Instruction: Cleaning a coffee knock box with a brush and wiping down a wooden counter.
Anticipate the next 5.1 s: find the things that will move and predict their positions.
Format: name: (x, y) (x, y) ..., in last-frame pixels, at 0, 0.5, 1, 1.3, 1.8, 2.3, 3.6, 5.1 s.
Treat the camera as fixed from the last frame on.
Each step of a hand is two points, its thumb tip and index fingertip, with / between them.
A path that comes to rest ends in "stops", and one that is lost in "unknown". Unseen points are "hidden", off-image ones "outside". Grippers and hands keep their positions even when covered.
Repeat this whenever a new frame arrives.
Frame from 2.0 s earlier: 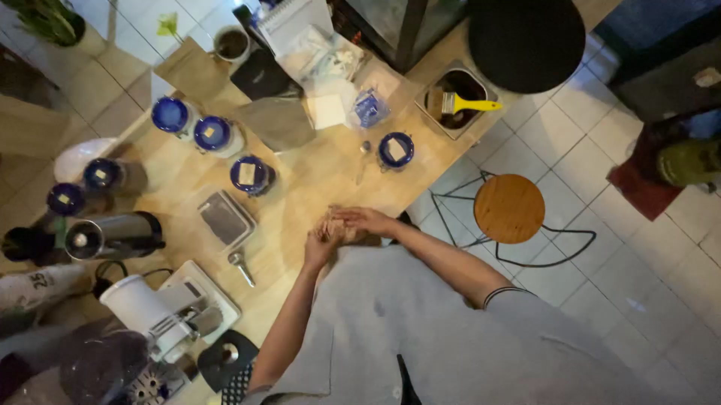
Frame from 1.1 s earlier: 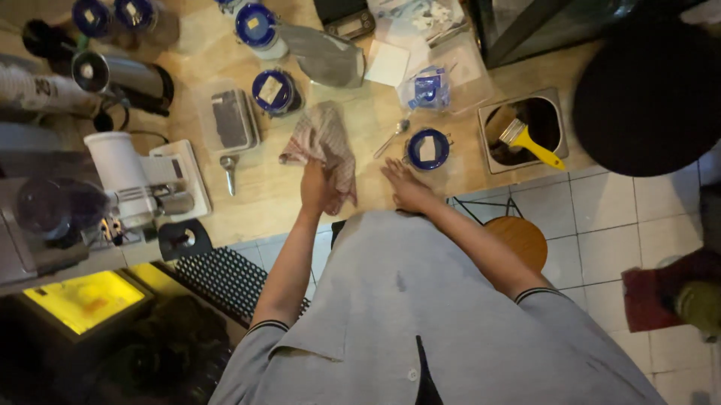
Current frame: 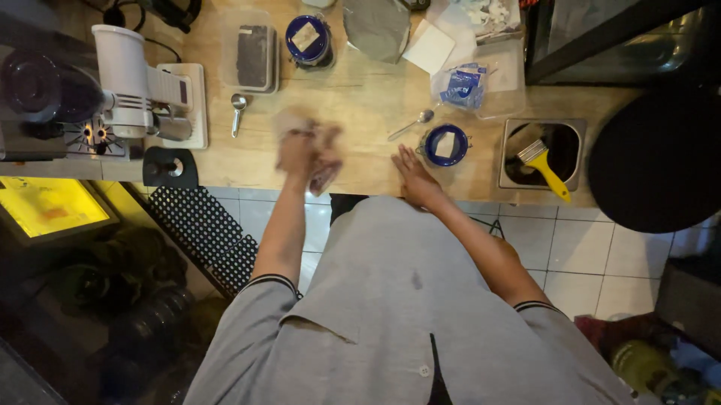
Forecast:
red checked cloth: (313, 152) (378, 170) (343, 147) (332, 124) (298, 146) (366, 119) (292, 127) (292, 127)
blue-lidded glass jar with white label: (444, 146) (444, 146) (444, 146) (444, 146) (444, 146) (444, 146) (466, 161) (381, 120)
left hand: (311, 142)/(310, 143) (381, 159)/(377, 170) (312, 140)/(318, 149) (259, 145)/(264, 161) (226, 130)/(231, 145) (233, 134)/(241, 131) (244, 113)/(246, 129) (247, 84)/(251, 106)
right hand: (406, 185)/(394, 156) (414, 180)/(403, 143) (351, 164)/(352, 136) (326, 136)/(330, 101) (292, 151)/(275, 128) (361, 121)/(361, 98) (453, 148)/(492, 159) (310, 31)/outside

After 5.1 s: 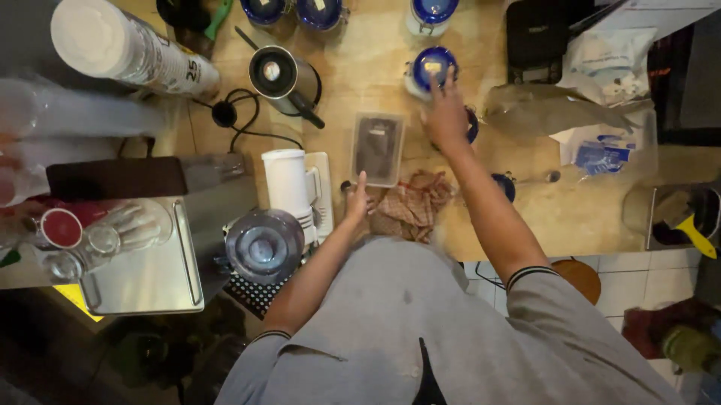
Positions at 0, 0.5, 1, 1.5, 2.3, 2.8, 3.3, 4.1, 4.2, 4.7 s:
blue-lidded jar with dark contents: (470, 124) (470, 124) (455, 125) (488, 35) stops
blue-lidded jar with white contents: (433, 73) (379, 13) (375, 36) stops
left hand: (360, 174)/(363, 193) (361, 172)/(366, 191) (362, 176)/(368, 198) (361, 184)/(366, 192) (388, 226)/(390, 219) (410, 216)/(417, 211) (433, 207)/(438, 199) (477, 265)/(465, 264) (472, 271)/(461, 271) (480, 276)/(473, 269)
right hand: (425, 115)/(433, 73) (399, 65)/(385, 14) (434, 143)/(436, 150) (460, 172)/(465, 153) (460, 180)/(468, 168) (428, 246)/(426, 236) (542, 243)/(556, 228) (603, 267)/(591, 266) (578, 281)/(569, 287) (485, 270)/(479, 269)

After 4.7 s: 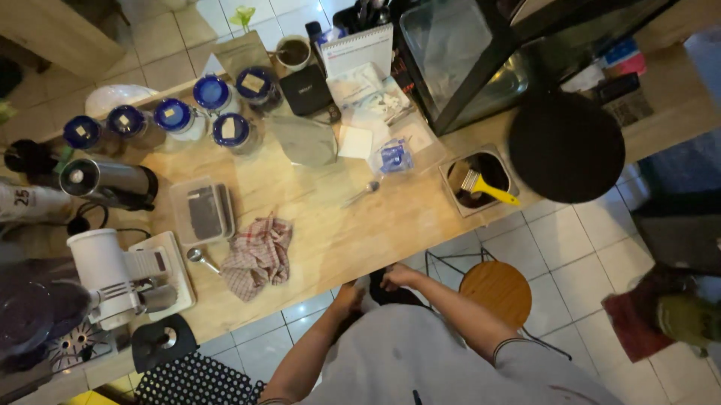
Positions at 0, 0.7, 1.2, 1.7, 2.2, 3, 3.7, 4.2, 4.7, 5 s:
steel coffee knock box: (478, 181) (478, 181) (478, 181) (478, 181) (481, 161) (364, 271) (326, 245) (328, 245) (330, 251) (342, 277)
yellow-handled brush: (482, 186) (482, 186) (482, 186) (482, 186) (482, 186) (482, 186) (482, 186) (342, 248) (353, 208) (335, 188)
wooden cabinet door: hidden (437, 282) (483, 280) (477, 260) stops
wooden cabinet door: hidden hidden (337, 282) (332, 308) (326, 322) (315, 320) stops
left hand: (365, 284)/(364, 281) (378, 265)/(372, 270) (369, 273)/(369, 285) (370, 328)/(366, 348) (356, 358)/(349, 359) (354, 281)/(344, 279) (323, 261)/(326, 267) (320, 263)/(321, 267) (321, 268)/(322, 269) (329, 297)/(332, 299)
right hand: (383, 281)/(380, 283) (422, 315)/(431, 310) (489, 321)/(493, 308) (479, 247)/(485, 236) (472, 177)/(469, 181) (387, 266)/(390, 268) (345, 243)/(323, 233) (334, 248)/(335, 247) (360, 215)/(355, 215) (351, 193)/(342, 186)

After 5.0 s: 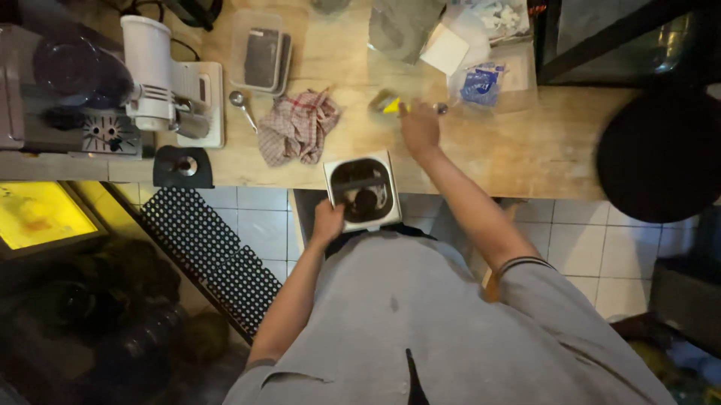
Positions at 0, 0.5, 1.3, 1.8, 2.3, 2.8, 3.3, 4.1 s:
steel coffee knock box: (363, 192) (359, 243) (403, 222) (404, 228) (403, 226) (391, 221) stops
yellow-handled brush: (393, 106) (377, 172) (425, 207) (517, 186) (469, 175) (403, 163) (389, 141) (403, 189)
left hand: (338, 207)/(339, 210) (338, 256)/(337, 259) (379, 221)/(375, 222) (378, 223)/(376, 225) (376, 223)/(373, 226) (370, 224)/(368, 224) (366, 230)/(366, 231) (366, 224)/(366, 225)
right hand: (410, 115)/(404, 103) (387, 189)/(379, 175) (437, 216)/(434, 210) (509, 205)/(526, 194) (476, 200)/(477, 203) (414, 178)/(418, 178) (398, 148)/(403, 149) (420, 197)/(421, 196)

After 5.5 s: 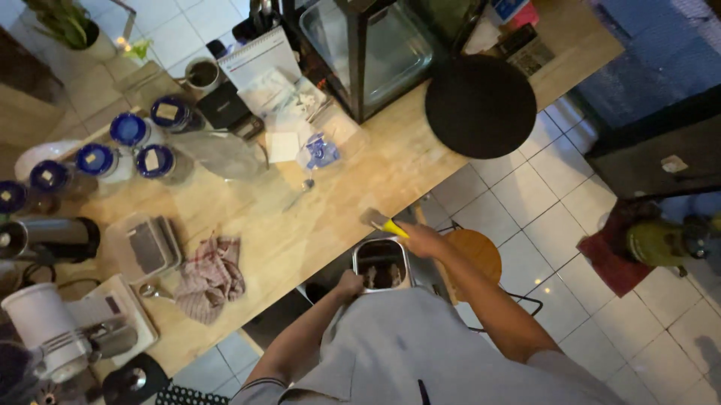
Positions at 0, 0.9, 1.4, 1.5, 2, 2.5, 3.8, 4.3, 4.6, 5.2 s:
steel coffee knock box: (381, 264) (382, 183) (366, 160) (365, 156) (370, 184) stops
yellow-handled brush: (389, 225) (394, 165) (379, 160) stops
wooden cabinet door: (430, 256) (430, 256) (414, 223) (411, 226) (411, 228) (415, 233) (395, 245) (385, 259) (375, 259) (348, 267)
wooden cabinet door: (274, 321) (274, 321) (274, 321) (274, 321) (274, 321) (274, 321) (289, 326) (291, 318) (304, 304) hidden
left hand: (364, 277)/(362, 279) (354, 196)/(351, 200) (345, 175)/(342, 180) (346, 171)/(342, 179) (298, 238)/(305, 242) (286, 361)/(283, 371) (347, 341)/(336, 323) (333, 323)/(326, 306) (326, 316)/(331, 309) (251, 296)/(259, 305)
right hand: (400, 241)/(398, 224) (403, 182)/(422, 153) (417, 251)/(432, 237) (416, 258)/(434, 241) (425, 271)/(426, 268) (419, 280)/(420, 269) (392, 300)/(393, 279) (371, 313)/(375, 305) (348, 312)/(350, 303) (241, 311)/(225, 305)

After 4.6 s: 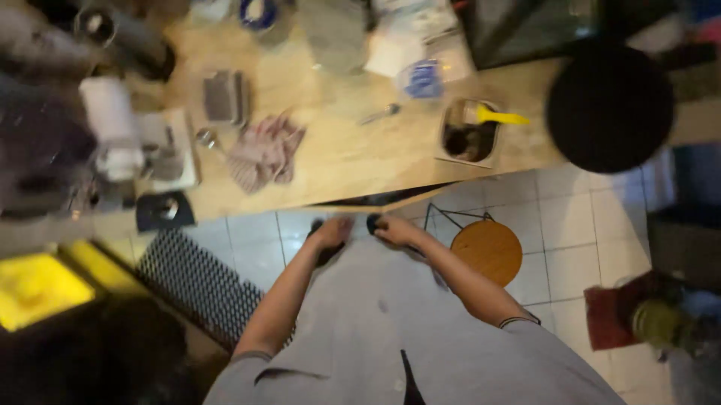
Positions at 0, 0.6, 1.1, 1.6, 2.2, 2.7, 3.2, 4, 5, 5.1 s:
red checked cloth: (266, 152) (266, 152) (260, 144) (295, 163) (258, 159) (252, 156) (276, 150) (264, 153) (320, 128) (300, 135)
metal coffee scoop: (212, 143) (212, 143) (212, 143) (206, 150) hidden hidden (233, 144) (230, 139) (235, 136) (235, 136)
wooden cabinet door: (419, 198) (393, 194) (393, 194) (393, 194) (393, 194) hidden hidden hidden hidden hidden
left hand: (349, 229)/(355, 226) (293, 181)/(295, 193) (225, 183)/(231, 192) (226, 169)/(224, 175) (232, 176)/(239, 178) (252, 181)/(253, 178) (234, 163)/(239, 165) (236, 160)/(237, 170) (240, 156)/(242, 166) (242, 157)/(243, 165)
right hand: (374, 234)/(377, 227) (283, 189)/(271, 177) (260, 164)/(259, 155) (298, 165)/(301, 156) (253, 168)/(258, 158) (251, 158)/(256, 155) (262, 187)/(270, 140) (244, 177)/(244, 155) (288, 144)/(296, 135) (274, 155)/(272, 131)

